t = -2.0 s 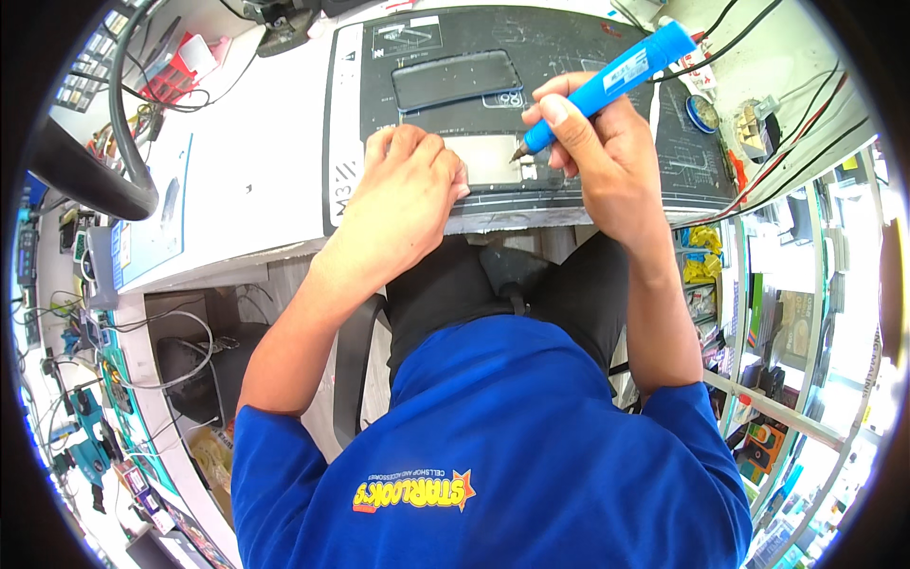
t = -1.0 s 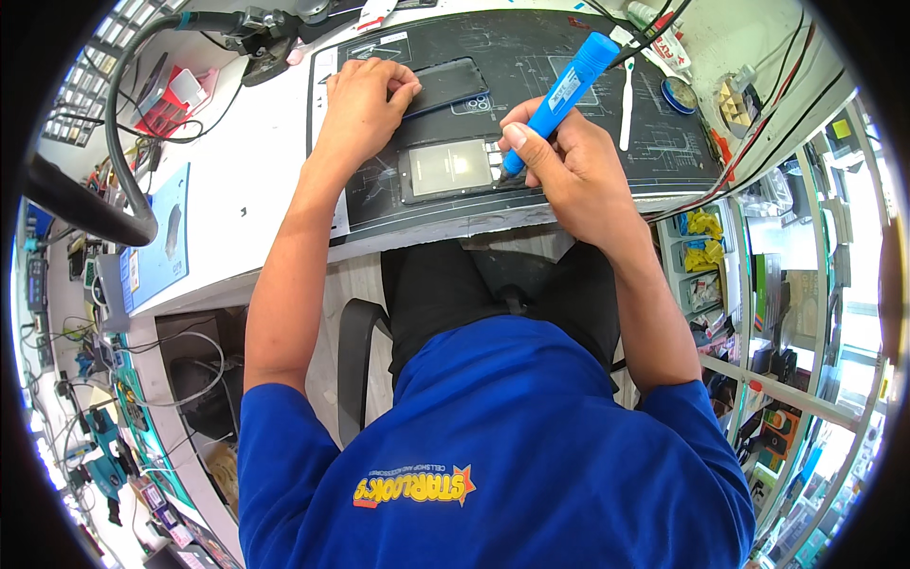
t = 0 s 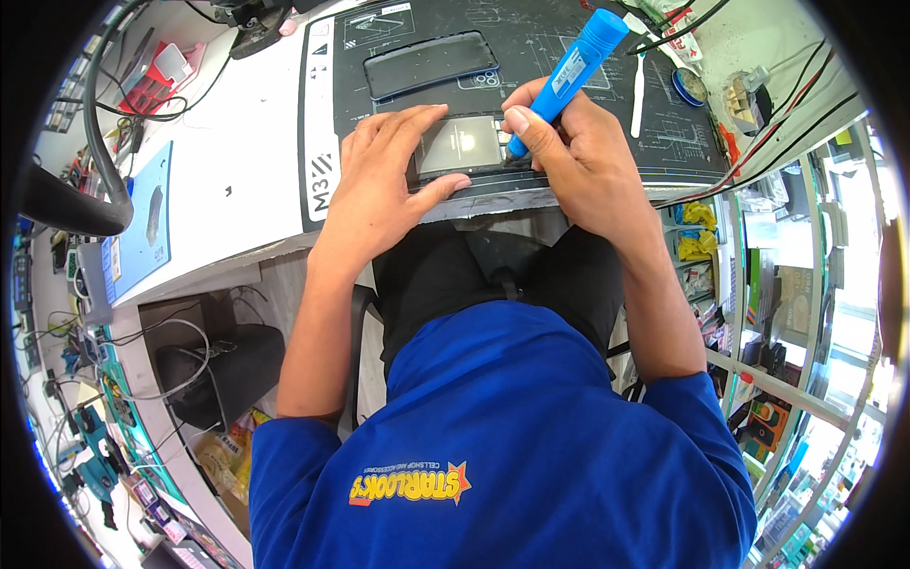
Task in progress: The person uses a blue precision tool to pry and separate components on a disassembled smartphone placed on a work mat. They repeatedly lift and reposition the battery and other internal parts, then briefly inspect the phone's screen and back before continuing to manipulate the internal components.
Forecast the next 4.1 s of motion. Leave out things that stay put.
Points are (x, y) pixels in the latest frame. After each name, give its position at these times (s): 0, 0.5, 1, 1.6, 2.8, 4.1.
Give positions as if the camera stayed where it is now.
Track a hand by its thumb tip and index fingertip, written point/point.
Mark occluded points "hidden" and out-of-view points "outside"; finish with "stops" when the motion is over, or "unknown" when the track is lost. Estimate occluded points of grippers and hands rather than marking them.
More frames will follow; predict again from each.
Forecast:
blue precision screwdriver: (566, 83) (570, 81) (575, 81) (572, 81) (570, 81) (639, 81)
left hand: (460, 183)/(442, 111) (467, 185)/(438, 112) (458, 178)/(443, 119) (477, 181)/(468, 140) (501, 178)/(494, 146) (498, 160)/(487, 149)
right hand: (513, 114)/(514, 113) (516, 108)/(515, 107) (518, 106)/(517, 107) (518, 107)/(515, 103) (515, 107)/(516, 103) (584, 84)/(572, 83)

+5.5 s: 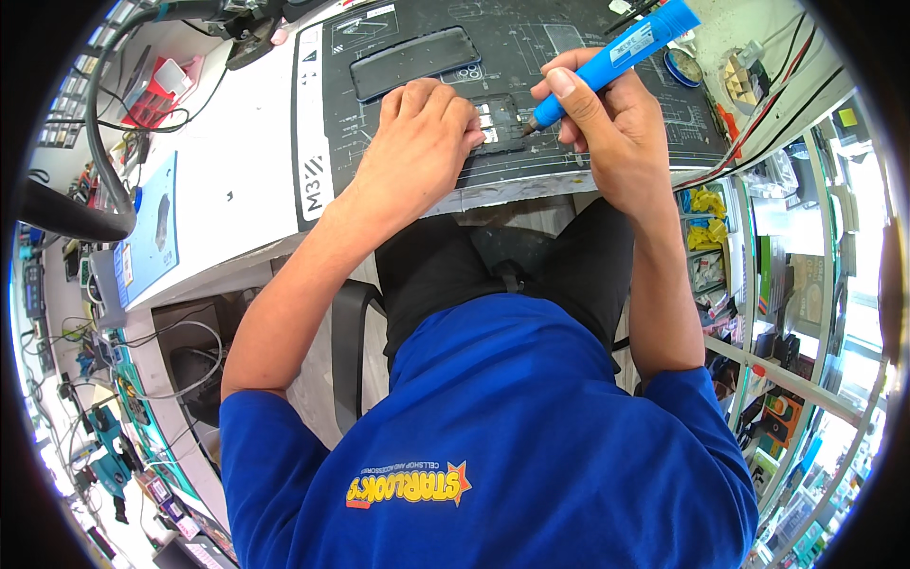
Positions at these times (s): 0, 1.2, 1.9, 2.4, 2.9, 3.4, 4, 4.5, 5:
blue precision screwdriver: (611, 63) (612, 65) (547, 68) (515, 72) (513, 68) (495, 64) (416, 69) (429, 64) (501, 63)
left hand: (477, 135)/(466, 117) (402, 58)/(396, 59) (409, 133)/(401, 109) (406, 131)/(403, 111) unknown
right hand: (550, 74)/(546, 76) (546, 75)/(543, 82) (483, 96)/(483, 98) (456, 102)/(460, 106) (455, 97)/(461, 103) (438, 110)/(450, 106) (407, 113)/(419, 97) (428, 135)/(438, 117) (446, 98)/(454, 100)

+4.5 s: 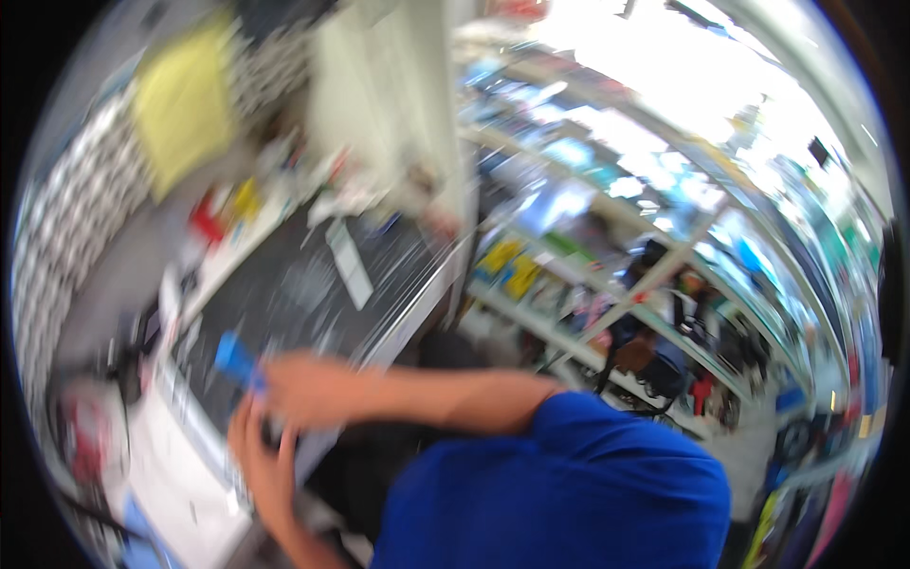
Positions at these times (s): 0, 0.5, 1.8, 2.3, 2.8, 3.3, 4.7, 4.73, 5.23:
blue precision screwdriver: (243, 368) (272, 349) (316, 311) (311, 315) (314, 313) (237, 364) (225, 370) stops
left hand: (292, 428)/(258, 400) (304, 423)/(271, 399) (294, 418)/(289, 415) (288, 419)/(281, 416) (230, 372)/(228, 374) (290, 439)/(241, 416) stops
right hand: (275, 413)/(273, 397) (263, 390)/(270, 384) (294, 351)/(298, 349) (290, 353)/(294, 352) (293, 354)/(291, 346) (232, 402)/(238, 397) (224, 409)/(232, 401) stops

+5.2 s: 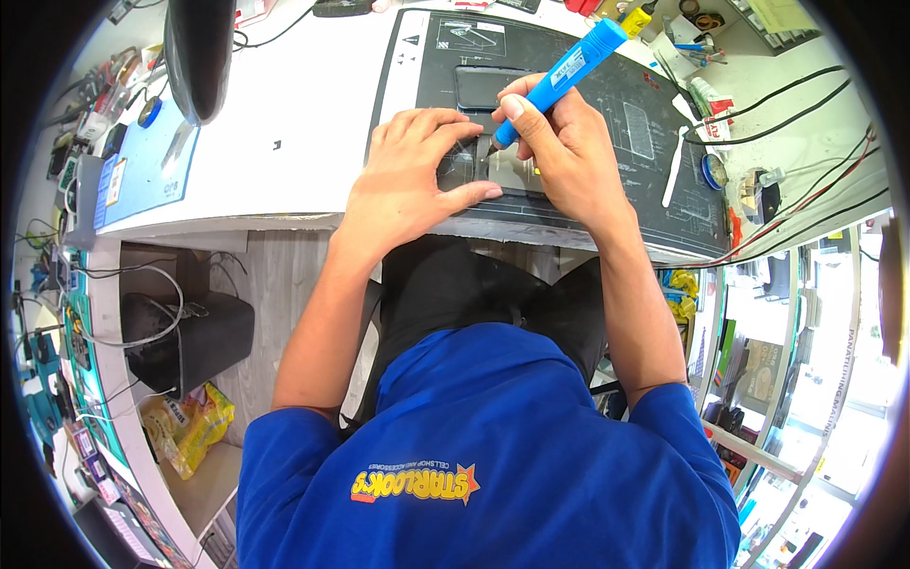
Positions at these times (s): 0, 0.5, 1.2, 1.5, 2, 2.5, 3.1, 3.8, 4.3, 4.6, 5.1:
blue precision screwdriver: (557, 83) (549, 66) (533, 58) (533, 60) (534, 60) (535, 59) (545, 100) (535, 107) stops
right hand: (505, 99)/(504, 105) (501, 79)/(498, 81) (488, 78)/(490, 78) (488, 79)/(491, 78) (486, 77)/(490, 76) (489, 75)/(493, 78) (493, 119)/(493, 123) (485, 130)/(487, 127) (489, 126)/(489, 126) (485, 134)/(486, 129) (478, 139)/(483, 133)

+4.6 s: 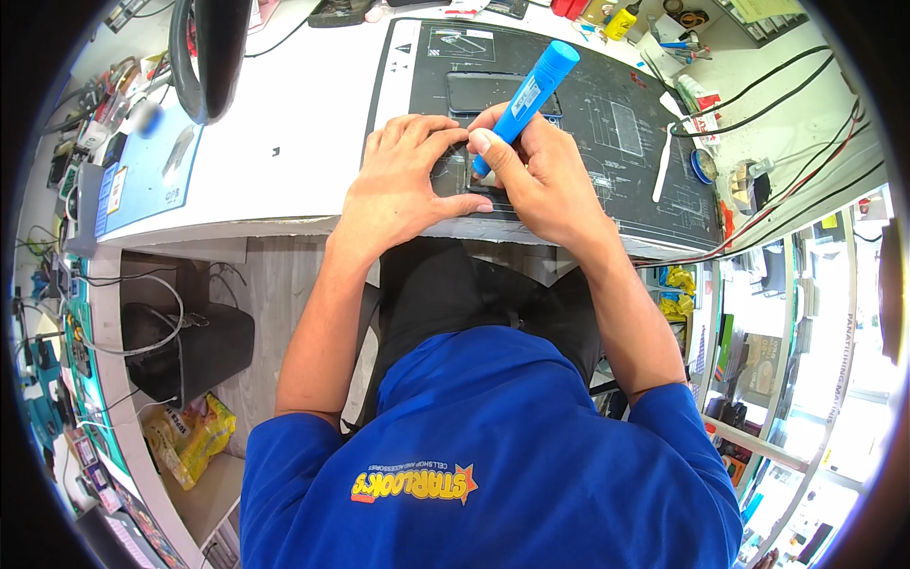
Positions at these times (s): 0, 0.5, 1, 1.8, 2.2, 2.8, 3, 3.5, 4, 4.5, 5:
blue precision screwdriver: (522, 110) (521, 110) (453, 102) (520, 105) (544, 98) (639, 126) (644, 148) (680, 182) (685, 190) (686, 190) (654, 174)
left hand: (478, 206)/(460, 129) (480, 204)/(461, 131) (426, 182)/(422, 121) (478, 204)/(461, 130) (470, 199)/(459, 148) (434, 186)/(424, 178) (439, 183)/(430, 175) (443, 179)/(433, 173) (463, 92)/(462, 90) (456, 164)/(455, 151) (431, 156)/(437, 141)
right hand: (475, 136)/(477, 131) (469, 140)/(474, 135) (439, 143)/(452, 125) (474, 130)/(476, 128) (493, 119)/(491, 116) (612, 120)/(609, 123) (625, 133)/(616, 128) (662, 159)/(644, 151) (679, 170)/(661, 157) (681, 173)/(664, 158) (634, 154)/(626, 147)

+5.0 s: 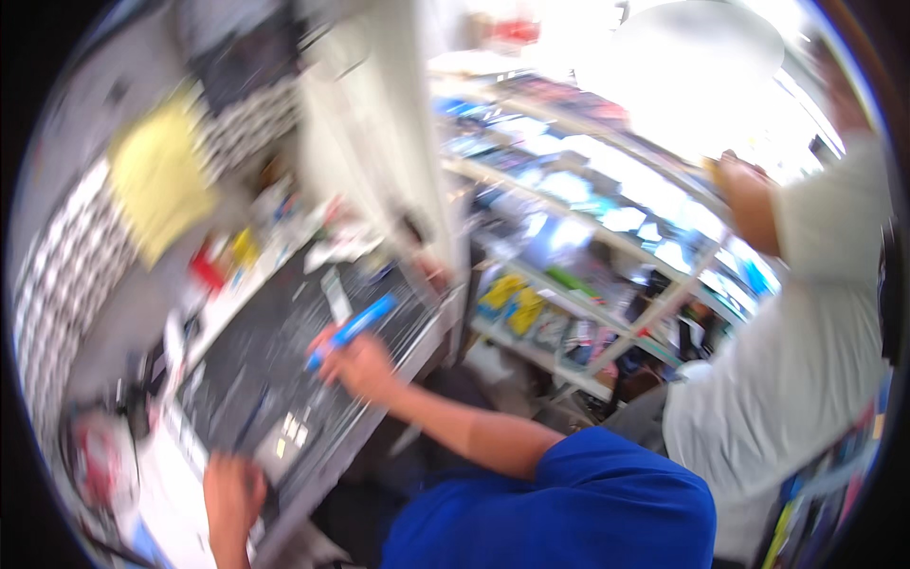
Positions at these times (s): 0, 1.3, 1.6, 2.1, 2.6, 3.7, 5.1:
blue precision screwdriver: (348, 333) (358, 322) (356, 324) (353, 327) (355, 327) (358, 324) (220, 411)
left hand: (256, 477)/(248, 469) (257, 474)/(251, 471) (254, 475)/(248, 474) (256, 473)/(249, 469) (229, 440)/(225, 437) (255, 454)/(249, 452) (274, 469)/(247, 455)
right hand: (321, 346)/(316, 345) (339, 323)/(331, 322) unknown

